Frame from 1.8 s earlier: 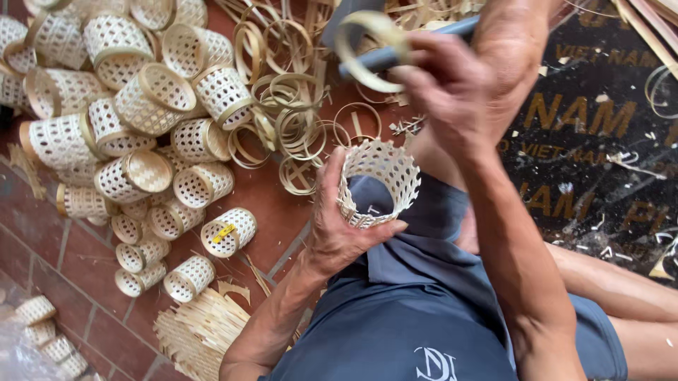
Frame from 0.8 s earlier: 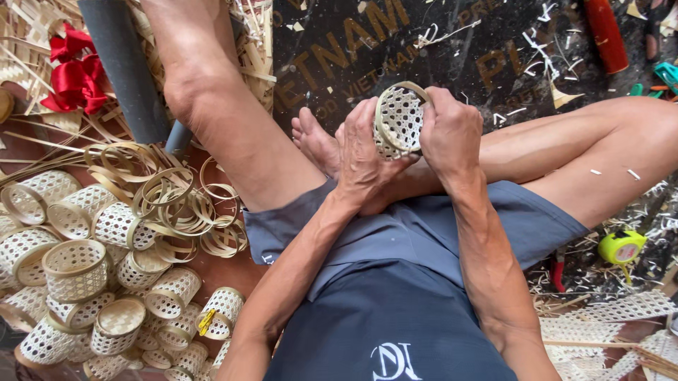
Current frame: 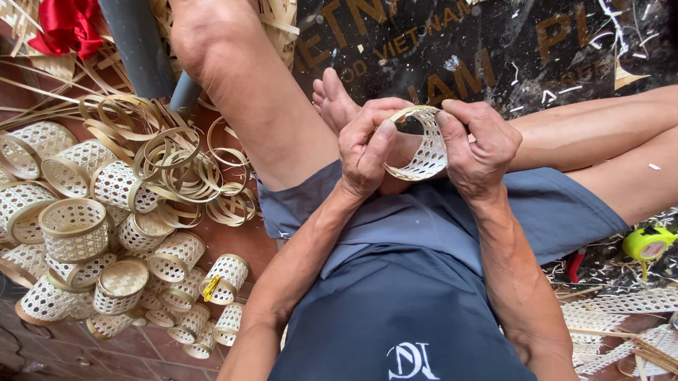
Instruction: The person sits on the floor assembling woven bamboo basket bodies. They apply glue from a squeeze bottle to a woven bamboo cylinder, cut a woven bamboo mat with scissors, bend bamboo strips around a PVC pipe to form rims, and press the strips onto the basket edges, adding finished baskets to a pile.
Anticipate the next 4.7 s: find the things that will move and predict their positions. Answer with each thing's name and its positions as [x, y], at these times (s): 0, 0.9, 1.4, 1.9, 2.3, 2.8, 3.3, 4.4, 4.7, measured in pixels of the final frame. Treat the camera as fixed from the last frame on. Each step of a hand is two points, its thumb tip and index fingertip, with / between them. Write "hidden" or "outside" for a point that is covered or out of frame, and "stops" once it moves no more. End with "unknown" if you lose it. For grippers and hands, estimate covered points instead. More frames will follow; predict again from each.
woven bamboo basket body: [415, 144] [403, 156] [416, 158] [411, 156] [410, 156] [413, 160] [439, 32] [435, 91] [440, 179]
greenish bamboo rim ring: [414, 141] [402, 151] [416, 147] [411, 150] [410, 150] [411, 158] [442, 21] [433, 108] [439, 220]
left hand: [389, 127]/[403, 118] [371, 141]/[375, 112] [400, 138]/[413, 111] [390, 132]/[401, 113] [391, 129]/[401, 110] [392, 134]/[398, 116] [420, 70]/[400, 16] [421, 119]/[439, 39] [428, 241]/[425, 145]
right hand: [442, 110]/[447, 104] [438, 158]/[458, 131] [435, 123]/[443, 109] [430, 119]/[440, 117] [433, 118]/[440, 118] [468, 136]/[466, 126] [471, 25]/[478, 7] [460, 83]/[460, 24] [454, 209]/[476, 113]

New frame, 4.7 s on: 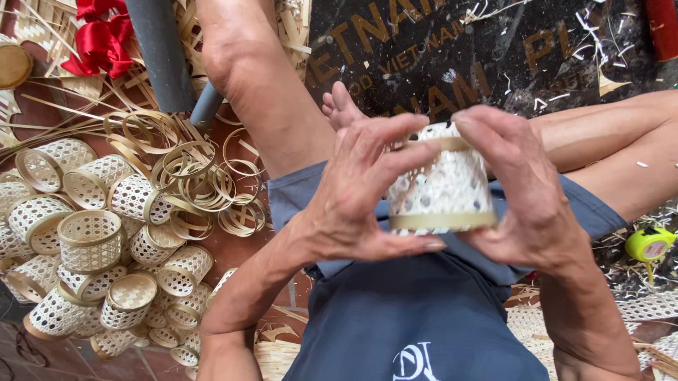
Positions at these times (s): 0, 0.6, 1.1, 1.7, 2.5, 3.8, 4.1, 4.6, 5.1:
woven bamboo basket body: [441, 182] [425, 254] [434, 243] [409, 245] [406, 213] [442, 68] [436, 69] [440, 67] [442, 81]
greenish bamboo rim ring: [442, 220] [425, 292] [435, 283] [407, 277] [408, 223] hidden hidden hidden hidden
left hand: [433, 242]/[426, 149] [407, 304]/[414, 215] [415, 254]/[421, 210] [399, 245]/[400, 202] [384, 209]/[395, 185] [438, 27]/[435, 22] [420, 29]/[423, 24] [424, 35]/[421, 25] [416, 78]/[411, 67]
right hand: [455, 212]/[469, 120] [452, 305]/[464, 201] [448, 294]/[456, 197] [427, 288]/[433, 194] [422, 235]/[415, 190] unknown

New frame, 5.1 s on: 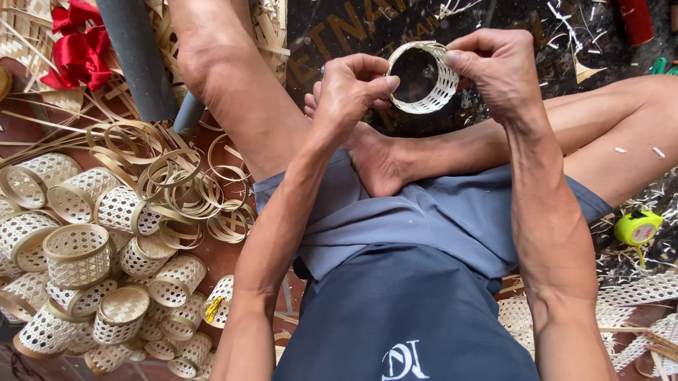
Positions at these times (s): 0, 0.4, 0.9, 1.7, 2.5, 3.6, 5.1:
woven bamboo basket body: [423, 77] [424, 81] [434, 91] [433, 145] [422, 95] [429, 104] [441, 99]
greenish bamboo rim ring: hidden hidden [436, 132] [443, 188] hidden hidden hidden
left hand: [397, 75]/[392, 65] [399, 100]/[389, 73] [385, 147]/[387, 120] [383, 136]/[376, 114] [397, 124]/[394, 104] [416, 71]/[416, 67] [414, 77]/[414, 73]
right hand: [439, 47]/[439, 43] [454, 86]/[460, 75] [459, 132]/[478, 121] [466, 159]/[485, 150] [453, 93]/[453, 80] [443, 75]/[439, 48] [453, 87]/[470, 65]

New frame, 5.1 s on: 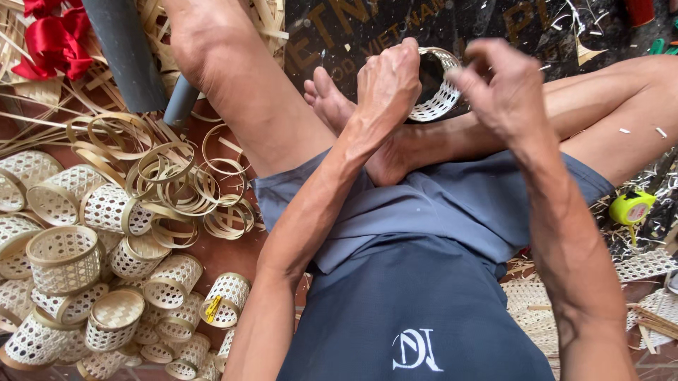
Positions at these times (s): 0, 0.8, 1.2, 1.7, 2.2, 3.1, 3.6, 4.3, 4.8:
woven bamboo basket body: [434, 85] [436, 92] [431, 87] [430, 84] [417, 65] [421, 73] [421, 71] [419, 74] [414, 80]
left hand: [407, 62]/[406, 59] [405, 72]/[406, 69] [398, 74]/[399, 71] [408, 75]/[416, 68] [381, 46]/[385, 34] [384, 54]/[389, 46] [392, 46]/[392, 44] [401, 46]/[394, 22] [391, 88]/[385, 79]
right hand: [447, 72]/[464, 49] [441, 92]/[465, 61] [415, 127]/[414, 123] [491, 93]/[498, 87] [420, 94]/[430, 89] [436, 51]/[432, 23] [420, 32]/[425, 36] [424, 42]/[427, 22] [424, 51]/[423, 48]

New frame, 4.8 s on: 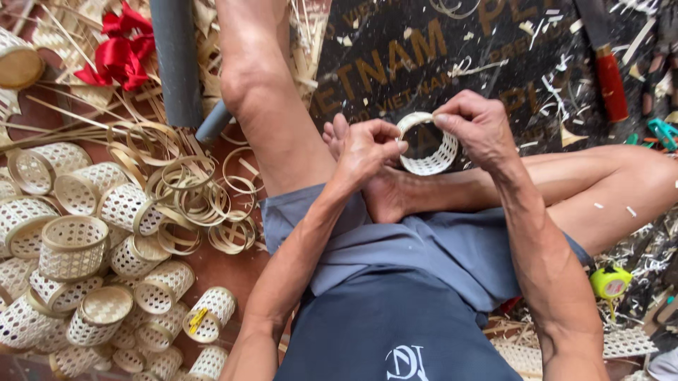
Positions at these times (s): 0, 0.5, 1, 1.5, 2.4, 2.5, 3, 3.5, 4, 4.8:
wide gray PVC pipe: [176, 61] [176, 61] [176, 61] [176, 61] [213, 46] [302, 43] [433, 64] [497, 246] [412, 135] [155, 1]
long flat bamboo strip: hidden hidden hidden hidden outside [553, 28] [569, 156] [493, 166] [451, 97] [487, 125]
left hand: [404, 143]/[400, 134] [407, 167]/[398, 152] [322, 156]/[319, 145] [181, 106]/[129, 87] [224, 93]/[236, 57] [299, 101]/[301, 44] [405, 115]/[410, 80] [420, 235]/[454, 208] [382, 176]/[381, 100] outside
right hand: [437, 119]/[436, 116] [449, 164]/[457, 153] [536, 113]/[530, 115] [542, 6]/[538, 5] outside [674, 18]/[643, 34] [625, 181]/[620, 171] [507, 99]/[491, 88] [497, 94]/[489, 100] [599, 90]/[569, 97]

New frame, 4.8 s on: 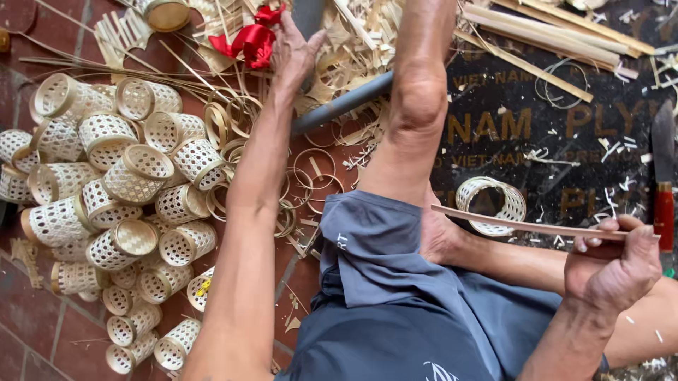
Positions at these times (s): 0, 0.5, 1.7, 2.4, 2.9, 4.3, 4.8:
wide gray PVC pipe: [307, 26] [291, 48] stops
narrow gray PVC pipe: [341, 104] [358, 98] [524, 283] [584, 202] [560, 282] [548, 291] [498, 296]
long flat bamboo strip: [535, 228] [551, 222] [533, 326] [505, 245] [485, 269] [490, 270] [469, 220]
left hand: [332, 17]/outside [367, 111]/[349, 84] [452, 272]/[469, 300] [474, 209]/[488, 171] [463, 244]/[482, 257] [467, 255]/[462, 284] [417, 269]/[438, 273]
right hand: [650, 238]/[620, 233] outside/[648, 241] [661, 301]/[644, 287] [515, 314]/[540, 302] [542, 295]/[547, 288] [509, 284]/[523, 229] [446, 275]/[461, 250]

